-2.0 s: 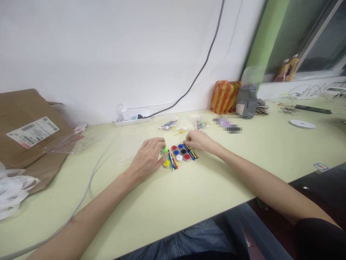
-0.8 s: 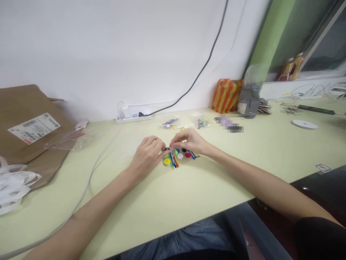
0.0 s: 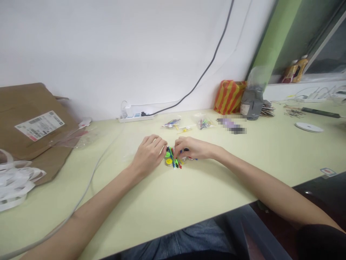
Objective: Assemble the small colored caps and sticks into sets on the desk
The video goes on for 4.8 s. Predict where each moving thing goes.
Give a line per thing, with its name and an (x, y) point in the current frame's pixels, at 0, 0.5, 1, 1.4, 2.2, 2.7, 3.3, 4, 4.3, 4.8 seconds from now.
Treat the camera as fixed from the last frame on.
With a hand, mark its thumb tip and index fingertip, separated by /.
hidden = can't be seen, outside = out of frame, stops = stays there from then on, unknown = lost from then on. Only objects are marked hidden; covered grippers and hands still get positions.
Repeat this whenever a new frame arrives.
green cap: (176, 160) (172, 147) hidden hidden (195, 141) stops
yellow cap: (184, 130) (184, 130) (184, 130) (184, 130) (184, 130) (184, 130) (186, 129) (169, 134) (162, 146) (169, 143)
yellow stick: (180, 132) (180, 132) (180, 132) (180, 132) (180, 132) (180, 132) (182, 128) (160, 131) (152, 143) (167, 142)
left hand: (166, 147)/(167, 148) (166, 148)/(168, 150) (166, 148)/(166, 153) (166, 148)/(165, 153) (165, 148)/(165, 153) (166, 148)/(165, 153) (166, 149)/(165, 153) (168, 148)/(168, 136) (166, 148)/(165, 148) (169, 150)/(168, 152)
right hand: (179, 158)/(175, 161) (178, 148)/(178, 150) (204, 135)/(201, 136) (201, 141)/(200, 141) (198, 132)/(194, 134) (194, 133)/(187, 132) (193, 134)/(192, 132) (178, 136)/(179, 138) (168, 147)/(170, 147) (169, 147)/(171, 149)

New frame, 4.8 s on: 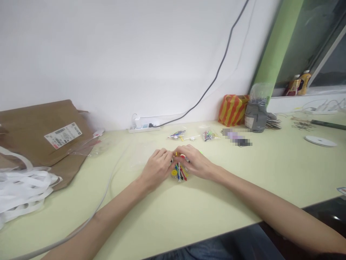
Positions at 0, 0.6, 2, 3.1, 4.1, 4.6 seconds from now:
yellow cap: (176, 155) (171, 158) (176, 158) hidden (203, 157) (203, 157)
yellow stick: (175, 155) (199, 160) hidden (199, 161) stops
left hand: (176, 161)/(174, 162) (172, 160)/(171, 161) (178, 164)/(176, 156) (173, 160)/(178, 149) (173, 160)/(178, 150) (173, 157)/(174, 146)
right hand: (176, 158)/(177, 161) (192, 146)/(200, 152) (176, 163)/(178, 161) (205, 158)/(208, 158) (201, 142)/(196, 141) (196, 140)/(189, 136)

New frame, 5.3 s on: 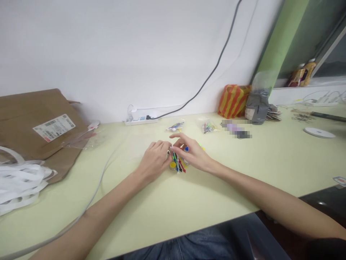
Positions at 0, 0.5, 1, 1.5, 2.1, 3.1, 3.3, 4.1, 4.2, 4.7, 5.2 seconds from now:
white cap: (173, 146) (173, 149) (175, 151) (173, 154) (174, 154) (201, 151) (211, 154) (206, 153) stops
white stick: (170, 145) (170, 147) (172, 149) (195, 145) (196, 149) (199, 154) stops
left hand: (170, 152)/(171, 151) (173, 157)/(172, 156) (174, 160)/(175, 160) (172, 156)/(171, 158) (175, 156)/(172, 156) (172, 152)/(175, 146) (170, 151)/(174, 146) (171, 151)/(175, 147) (171, 151)/(174, 146) (155, 147)/(155, 139) (157, 150)/(159, 143)
right hand: (174, 148)/(170, 143) (173, 154)/(175, 153) (175, 156)/(181, 157) (195, 142)/(199, 146) (193, 145)/(198, 150) (201, 153)/(206, 153) (211, 157)/(216, 155) (204, 155)/(211, 151) (202, 150)/(210, 149) (198, 138)/(201, 142) (197, 138)/(200, 142)

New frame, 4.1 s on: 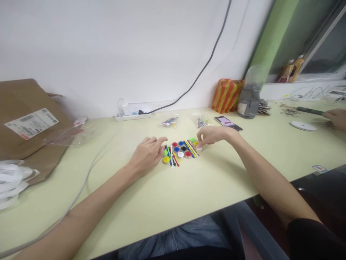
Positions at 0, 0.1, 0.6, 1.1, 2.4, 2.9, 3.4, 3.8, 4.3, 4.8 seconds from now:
clear plastic bag: (170, 121) (170, 121) (170, 121) (170, 121) (170, 121) (168, 122) (173, 123) (177, 112) (175, 114) (175, 99)
bunch of colored caps and sticks: (170, 122) (170, 122) (170, 122) (170, 122) (170, 122) (167, 123) (172, 125) (175, 118) (173, 127) (166, 129)
left hand: (164, 147)/(168, 142) (164, 146)/(167, 142) (148, 143)/(147, 135) (150, 146)/(152, 139) (151, 142)/(154, 136) (149, 145)/(154, 139) (148, 146)/(153, 140) (148, 146)/(152, 141) (148, 146)/(153, 141) (147, 137)/(152, 130)
right hand: (197, 149)/(204, 145) (196, 144)/(203, 144) (192, 133)/(195, 137) (191, 133)/(194, 138) (191, 131)/(191, 135) (174, 129)/(169, 121) (175, 127)/(173, 125) (175, 111)/(174, 112) (178, 102)/(169, 101) (179, 85)/(173, 85)

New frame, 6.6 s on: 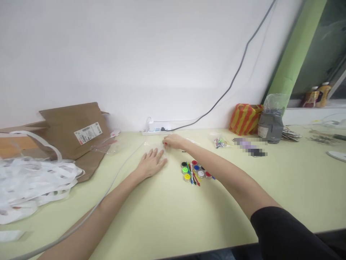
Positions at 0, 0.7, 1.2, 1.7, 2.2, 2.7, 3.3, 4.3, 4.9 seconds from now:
red cap: (165, 145) (187, 155) (188, 160) (188, 158) (188, 161) (190, 164) (188, 163) (191, 164) (181, 157)
red stick: hidden (183, 151) (183, 156) (184, 153) (182, 156) (193, 163) (189, 166) (190, 170) (195, 166)
left hand: (166, 159)/(163, 151) (180, 160)/(182, 151) (186, 167)/(187, 162) (187, 168)/(189, 161) (187, 166)/(188, 163) (188, 168)/(190, 162) (188, 169)/(189, 167) (188, 174)/(189, 176) (182, 160)/(182, 158)
right hand: (169, 144)/(165, 145) (190, 160)/(182, 162) (191, 163)/(187, 161) (192, 163)/(192, 164) (193, 164)/(187, 160) (195, 165)/(190, 164) (191, 166)/(191, 169) (190, 171)/(193, 173) (193, 165)/(191, 167)

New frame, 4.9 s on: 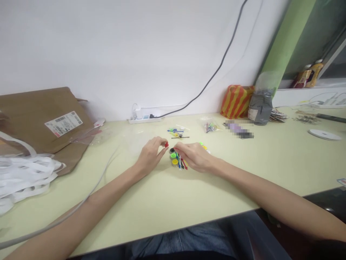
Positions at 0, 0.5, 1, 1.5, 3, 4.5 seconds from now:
red cap: (167, 144) (174, 149) (198, 135) (206, 142) (206, 141) hidden
red stick: (180, 153) (184, 150) hidden hidden (216, 147) hidden
left hand: (168, 147)/(168, 145) (175, 157)/(171, 149) (171, 153)/(178, 145) (162, 151)/(166, 149) stops
right hand: (178, 152)/(176, 154) (177, 149)/(175, 150) (199, 136)/(199, 136) (207, 142)/(207, 141) (213, 142)/(215, 144) (186, 135)/(183, 132)

